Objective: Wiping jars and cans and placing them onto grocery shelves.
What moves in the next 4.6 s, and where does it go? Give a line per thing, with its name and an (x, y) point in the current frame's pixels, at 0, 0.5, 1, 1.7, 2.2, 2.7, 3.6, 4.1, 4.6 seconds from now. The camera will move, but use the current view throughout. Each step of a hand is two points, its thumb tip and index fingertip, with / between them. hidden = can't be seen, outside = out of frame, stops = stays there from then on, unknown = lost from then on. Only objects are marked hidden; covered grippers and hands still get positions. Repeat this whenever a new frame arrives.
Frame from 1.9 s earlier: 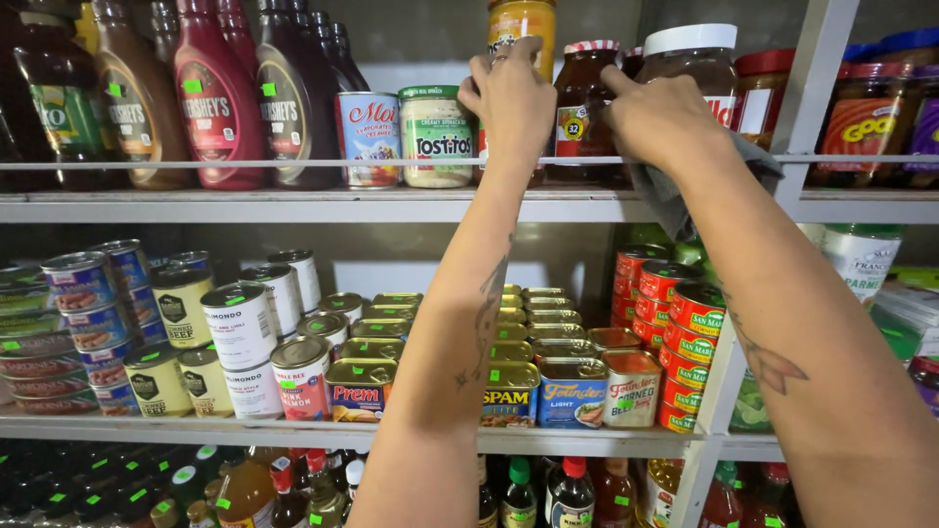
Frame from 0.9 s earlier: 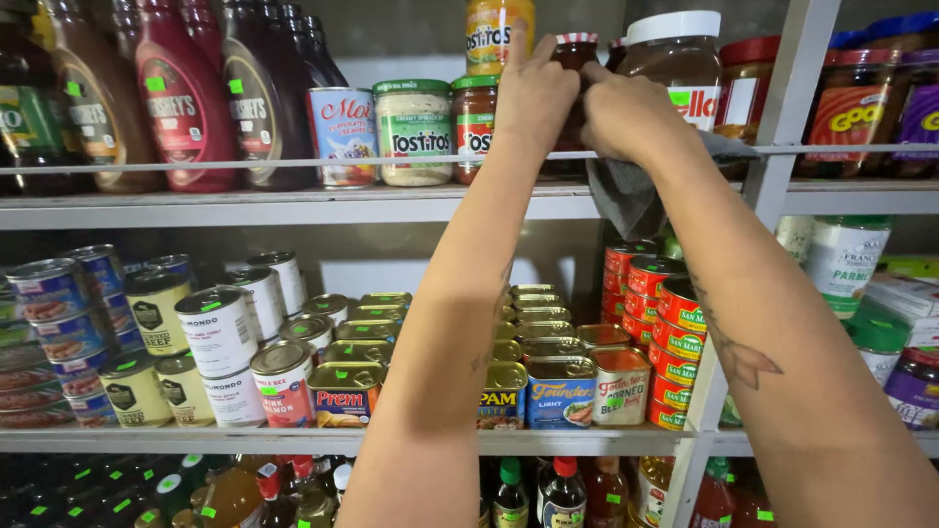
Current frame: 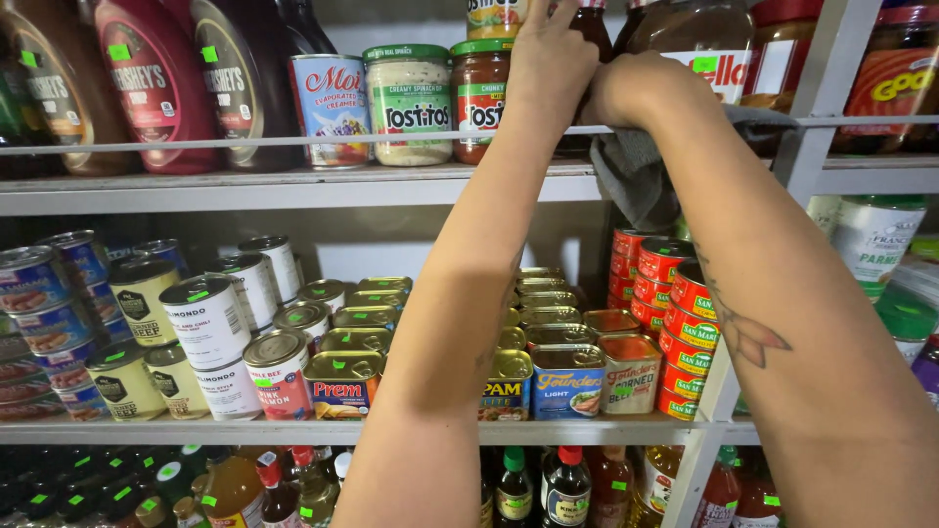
gray cleaning cloth: (646, 173) (636, 185) outside outside outside outside outside outside outside
strawberry jam jar with checkered lid: (584, 70) (601, 87) hidden hidden hidden hidden hidden hidden hidden
strawberry jam jar with checkered lid: hidden hidden outside outside outside outside (526, 521) (517, 515) (570, 515)
left hand: (567, 67)/(566, 70) (580, 89)/(582, 89) (685, 466)/(688, 436) outside outside outside (528, 523)/(523, 501) (504, 507)/(499, 488) outside/(520, 461)
right hand: (585, 120)/(598, 96) (587, 120)/(604, 85) (756, 502)/(752, 469) outside outside outside (562, 519)/(552, 488) outside/(531, 509) (617, 527)/(583, 505)

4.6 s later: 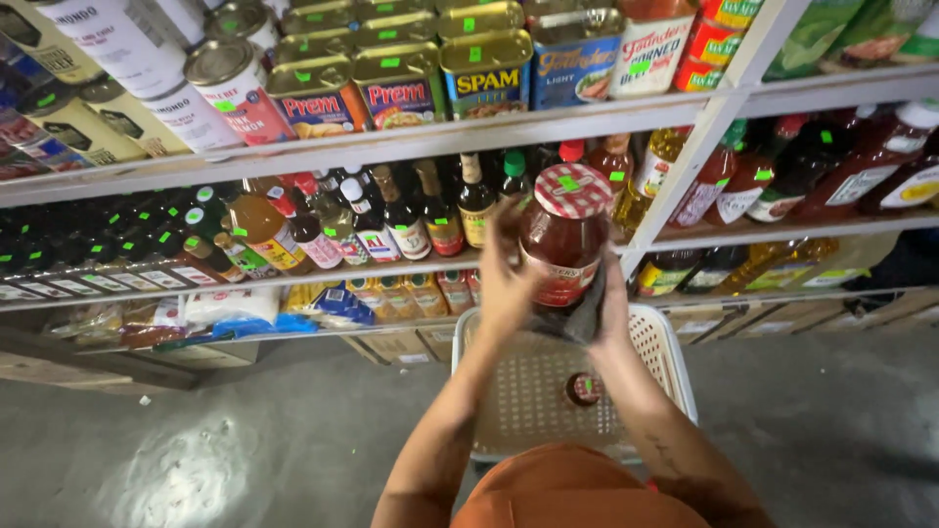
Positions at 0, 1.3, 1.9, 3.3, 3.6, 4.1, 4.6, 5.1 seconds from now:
gray cleaning cloth: (578, 317) (580, 317) (569, 328) (591, 218) (600, 240) (608, 236) (599, 222) (598, 238)
strawberry jam jar with checkered lid: (562, 242) (560, 231) (537, 255) (557, 250) (549, 268) (545, 236) (569, 266) (564, 260)
left hand: (557, 260)/(514, 199) (558, 256)/(500, 187) (497, 252)/(497, 204) (522, 225)/(557, 217) (535, 237)/(550, 222) (505, 213)/(561, 203) (526, 232)/(558, 228) (517, 233)/(546, 227)
right hand: (604, 246)/(572, 232) (615, 241)/(567, 229) (595, 250)/(560, 239) (602, 213)/(595, 163) (531, 275)/(529, 219) (585, 293)/(614, 246) (612, 227)/(597, 184) (604, 249)/(602, 210)

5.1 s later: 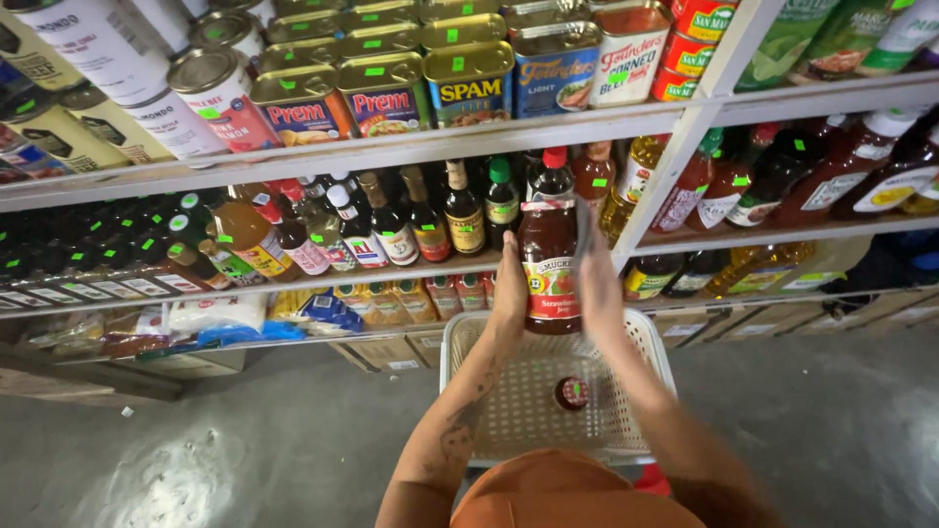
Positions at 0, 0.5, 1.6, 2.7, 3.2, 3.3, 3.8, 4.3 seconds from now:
gray cleaning cloth: (584, 242) (574, 244) (665, 202) outside outside outside outside outside
strawberry jam jar with checkered lid: (552, 264) (540, 261) (651, 98) hidden hidden hidden outside outside
left hand: (505, 239)/(534, 233) (511, 235)/(522, 230) (617, 166)/outside unknown
right hand: (589, 252)/(587, 215) (562, 283)/(583, 240) (587, 222)/(668, 76) unknown

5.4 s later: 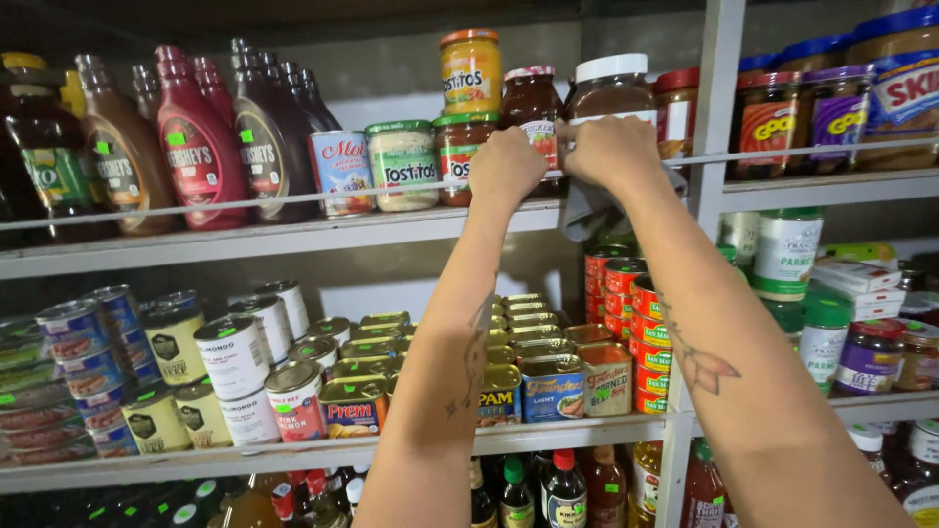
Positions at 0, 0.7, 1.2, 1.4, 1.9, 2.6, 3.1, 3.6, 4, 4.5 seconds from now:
gray cleaning cloth: (594, 208) (600, 208) (620, 447) outside outside outside outside outside outside outside
left hand: (527, 154)/(522, 154) (534, 155)/(532, 155) (554, 312)/(559, 288) outside/(606, 499) outside outside outside outside outside outside
right hand: (575, 157)/(557, 137) (586, 157)/(566, 130) (596, 276)/(597, 265) (635, 515)/(628, 508) outside outside outside outside outside outside

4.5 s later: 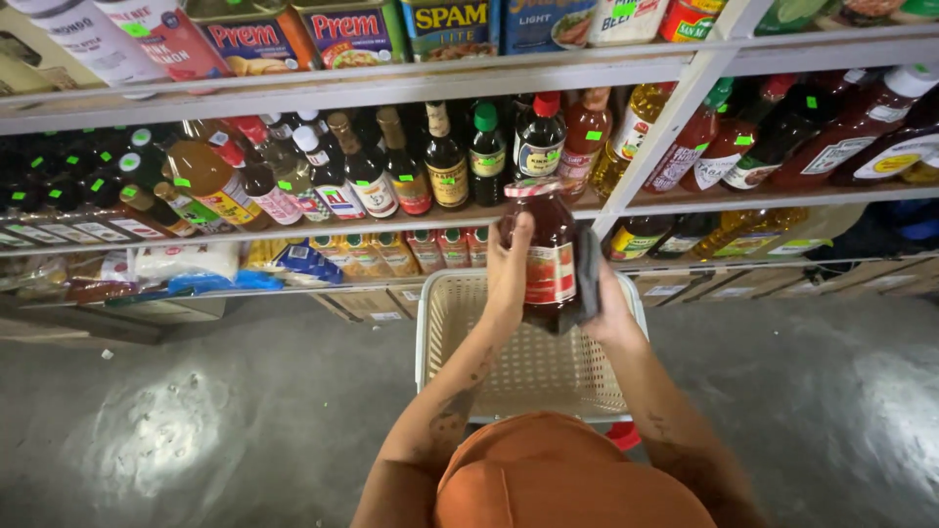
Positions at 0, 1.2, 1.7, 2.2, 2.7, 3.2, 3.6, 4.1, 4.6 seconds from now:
gray cleaning cloth: (585, 276) (572, 189) (584, 225) (568, 254) (564, 246) (592, 260) (590, 201) (603, 250) (563, 231)
strawberry jam jar with checkered lid: (543, 252) (547, 248) (545, 252) (532, 209) (534, 228) (554, 222) (552, 239) (553, 237) (544, 223)
left hand: (527, 219)/(521, 222) (522, 231)/(522, 223) (530, 235)/(523, 217) (554, 235)/(507, 185) (527, 235)/(530, 212) (538, 213)/(527, 180) (539, 231)/(534, 199) (525, 218)/(532, 184) (535, 213)/(518, 184)
right hand: (597, 243)/(568, 235) (578, 193)/(577, 161) (591, 199)/(570, 183) (589, 235)/(574, 211) (532, 245)/(563, 197) (606, 231)/(576, 213) (611, 184)/(603, 150) (613, 217)/(571, 212) (549, 241)/(590, 185)

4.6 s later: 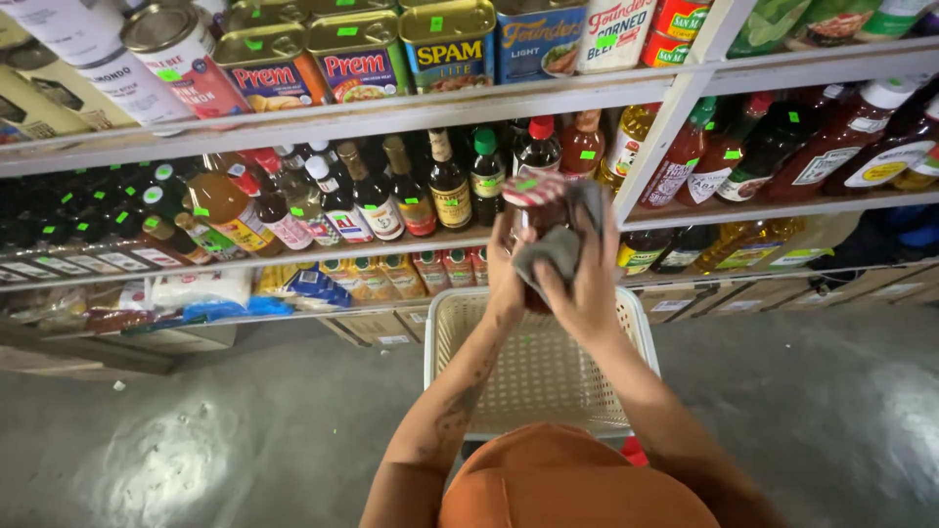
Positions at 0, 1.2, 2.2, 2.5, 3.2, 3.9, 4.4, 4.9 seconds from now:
gray cleaning cloth: (558, 246) (553, 220) (585, 212) (568, 270) (570, 199) (591, 257) (558, 231) (563, 207)
strawberry jam jar with checkered lid: (538, 239) (545, 245) (542, 236) (514, 236) (553, 244) (543, 233) (534, 253) (533, 240)
left hand: (531, 229)/(514, 202) (556, 241)/(521, 207) (517, 218)/(517, 203) (465, 214)/(529, 204) (578, 279)/(528, 219) (493, 216)/(501, 196) (539, 257)/(533, 222) (504, 226)/(533, 216)
right hand: (544, 256)/(582, 201) (529, 232)/(583, 162) (576, 212)/(573, 191) (568, 285)/(586, 246) (582, 176)/(562, 173) (590, 228)/(560, 223) (492, 248)/(498, 201) (540, 240)/(525, 234)

